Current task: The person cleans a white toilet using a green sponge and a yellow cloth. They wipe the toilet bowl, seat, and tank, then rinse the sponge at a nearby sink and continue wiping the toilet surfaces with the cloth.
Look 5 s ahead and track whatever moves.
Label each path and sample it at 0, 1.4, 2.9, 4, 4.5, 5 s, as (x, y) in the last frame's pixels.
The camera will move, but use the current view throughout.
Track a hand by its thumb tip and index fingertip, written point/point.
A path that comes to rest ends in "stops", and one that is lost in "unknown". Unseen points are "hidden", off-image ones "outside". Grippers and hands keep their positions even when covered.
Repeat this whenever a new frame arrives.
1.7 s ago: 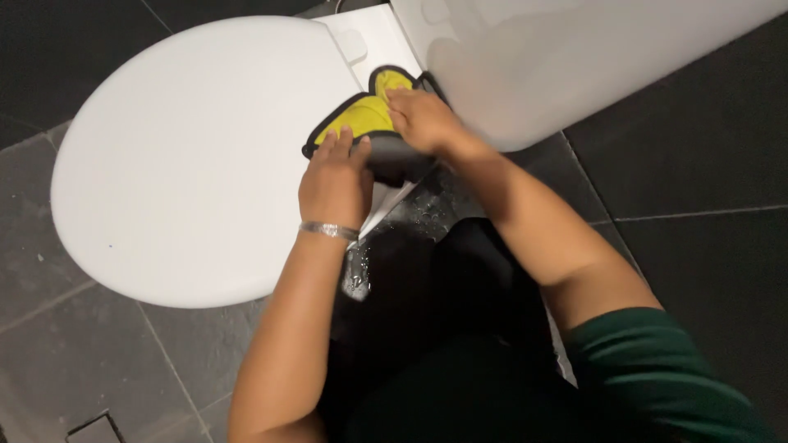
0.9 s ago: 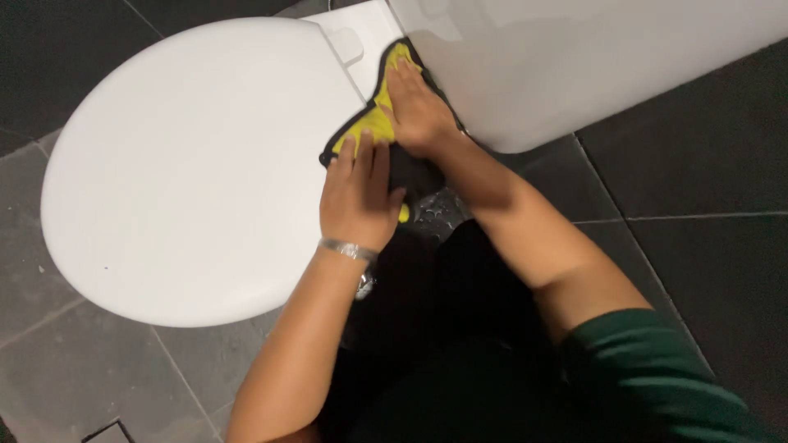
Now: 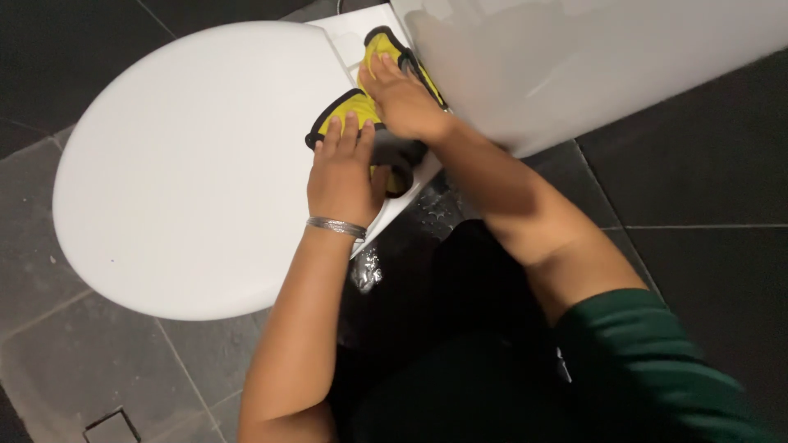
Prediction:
yellow and grey cloth: (373, 113) (391, 203) (292, 303) (405, 197) (414, 189) (399, 185)
left hand: (384, 172)/(369, 124) (379, 250)/(381, 227) (286, 327)/(276, 304) (387, 232)/(391, 215) (392, 231)/(387, 237) (387, 246)/(387, 223)
right hand: (381, 104)/(364, 69) (415, 198)/(404, 179) (339, 289)/(333, 284) (423, 205)/(410, 177) (449, 172)/(444, 139) (401, 194)/(409, 179)

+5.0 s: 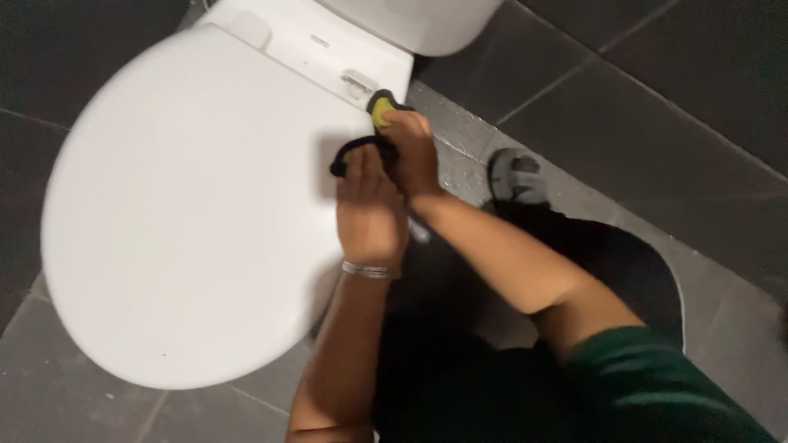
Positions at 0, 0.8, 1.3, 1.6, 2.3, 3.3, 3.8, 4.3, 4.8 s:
yellow and grey cloth: (376, 133) (492, 177) (540, 96) outside outside outside (505, 1) (489, 31) (415, 104)
left hand: (398, 194)/(386, 173) (425, 194)/(420, 169) (512, 120)/(510, 116) outside outside (502, 62)/(510, 4) (544, 88)/(537, 15) (544, 73)/(533, 32) (455, 131)/(428, 104)
right hand: (380, 142)/(381, 123) (480, 139)/(462, 158) (593, 46)/outside outside outside (507, 52)/outside (511, 63)/(500, 21) (475, 41)/(463, 20) (367, 132)/(356, 127)

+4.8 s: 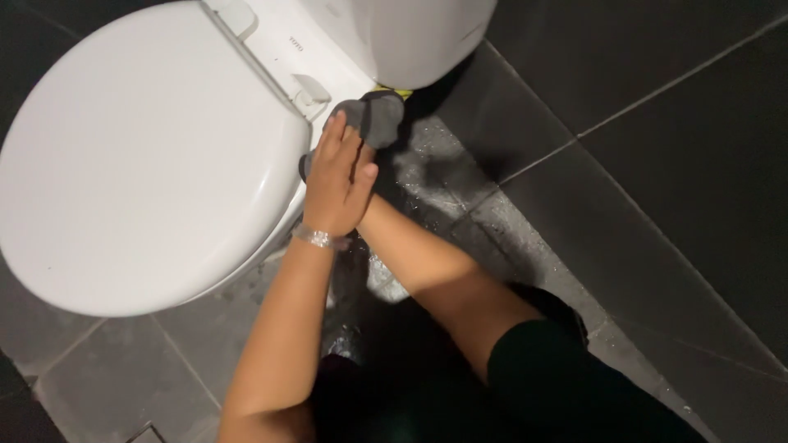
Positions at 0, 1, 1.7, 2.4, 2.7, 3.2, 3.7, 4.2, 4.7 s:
yellow and grey cloth: (363, 126) (312, 239) (289, 209) (281, 240) (263, 251) (212, 276) (201, 273) (100, 258) (137, 283)
left hand: (373, 161)/(359, 127) (310, 320)/(288, 271) (328, 311)/(291, 275) (292, 302)/(264, 283) (293, 304)/(245, 285) (248, 295)/(200, 284) (155, 278)/(156, 277) (85, 255)/(109, 243) (119, 266)/(128, 256)
right hand: (320, 139)/(316, 132) (296, 255)/(294, 251) (279, 224)/(295, 184) (267, 270)/(260, 272) (235, 286)/(220, 289) (226, 324)/(193, 319) (190, 268)/(164, 262) (189, 252)/(170, 239) (188, 250)/(173, 242)

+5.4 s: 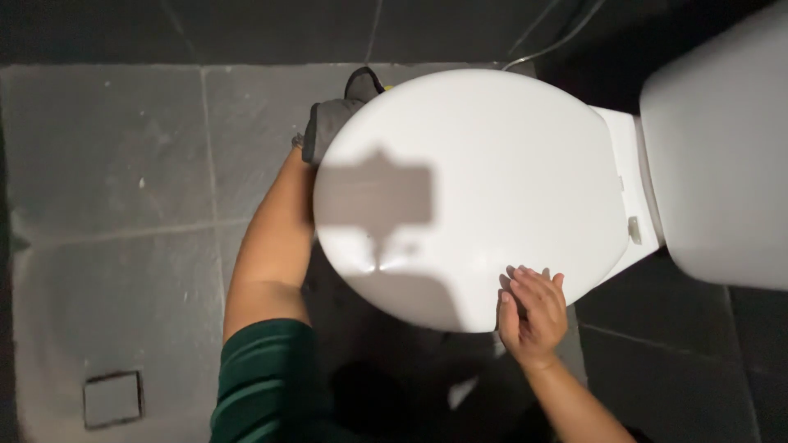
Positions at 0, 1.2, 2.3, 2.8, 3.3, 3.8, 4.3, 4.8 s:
yellow and grey cloth: (339, 113) (371, 247) (462, 242) (463, 234) (433, 160) (506, 135) (547, 213) (524, 96)
left hand: (350, 92)/(346, 86) (400, 247)/(391, 211) (479, 267)/(457, 222) (447, 295)/(425, 240) (438, 211)/(399, 165) (537, 166)/(492, 132) (586, 253)/(548, 215) (540, 108)/(506, 84)
right hand: (510, 290)/(513, 283) (509, 291)/(515, 278) (545, 241)/(541, 225) (439, 300)/(431, 240) (422, 211)/(411, 140) (508, 166)/(522, 124) (567, 239)/(572, 206) (521, 108)/(528, 83)

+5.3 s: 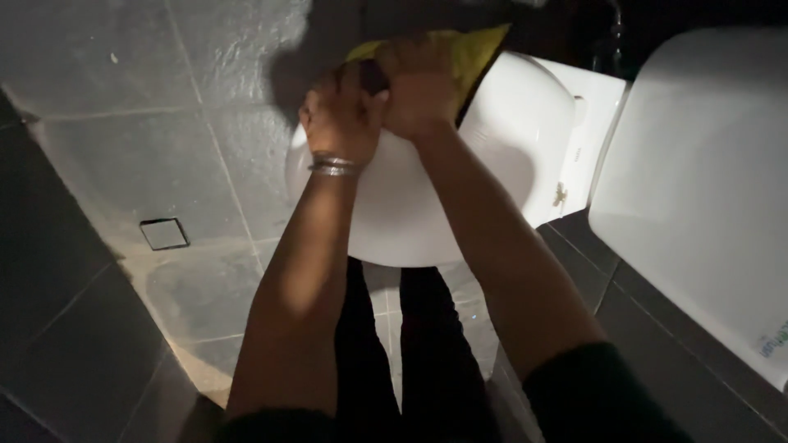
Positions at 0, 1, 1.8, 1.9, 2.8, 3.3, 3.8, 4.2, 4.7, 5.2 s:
yellow and grey cloth: (412, 68) (378, 226) (477, 216) (485, 209) (450, 111) (549, 82) (578, 95) (507, 61) (553, 103) (500, 122)
left hand: (383, 97)/(352, 62) (370, 263)/(333, 244) (491, 270)/(483, 235) (499, 255)/(488, 221) (430, 136)/(401, 87) (475, 143)/(448, 92) (479, 140)/(441, 94) (470, 136)/(437, 94) (469, 139)/(436, 94) (467, 144)/(449, 102)
right hand: (365, 96)/(385, 46) (353, 261)/(339, 238) (479, 238)/(505, 217) (486, 224)/(514, 205) (437, 140)/(440, 92) (507, 55)/(517, 52) (555, 81)/(564, 63) (468, 60)/(491, 48) (511, 111)/(547, 89) (485, 162)/(512, 125)

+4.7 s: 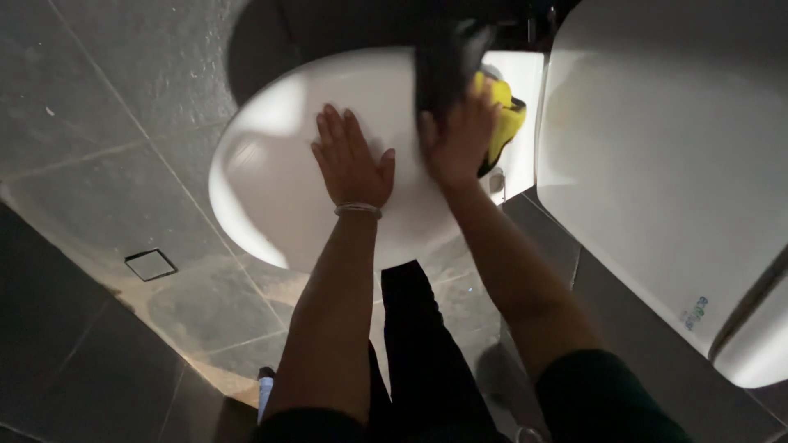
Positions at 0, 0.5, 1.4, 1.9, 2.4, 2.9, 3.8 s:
yellow and grey cloth: (465, 98) (417, 125) (478, 68) (464, 57) (410, 78) (423, 144) (390, 188)
left hand: (389, 148)/(345, 110) (390, 152)/(360, 115) (388, 157)/(345, 113) (392, 153)/(348, 112) (391, 151)/(349, 111) (390, 148)/(348, 110) (394, 219)/(369, 182)
right hand: (425, 113)/(457, 84) (412, 167)/(429, 127) (430, 50)/(445, 51) (419, 44)/(434, 44) (388, 121)/(410, 69) (401, 193)/(423, 152) (375, 233)/(378, 193)

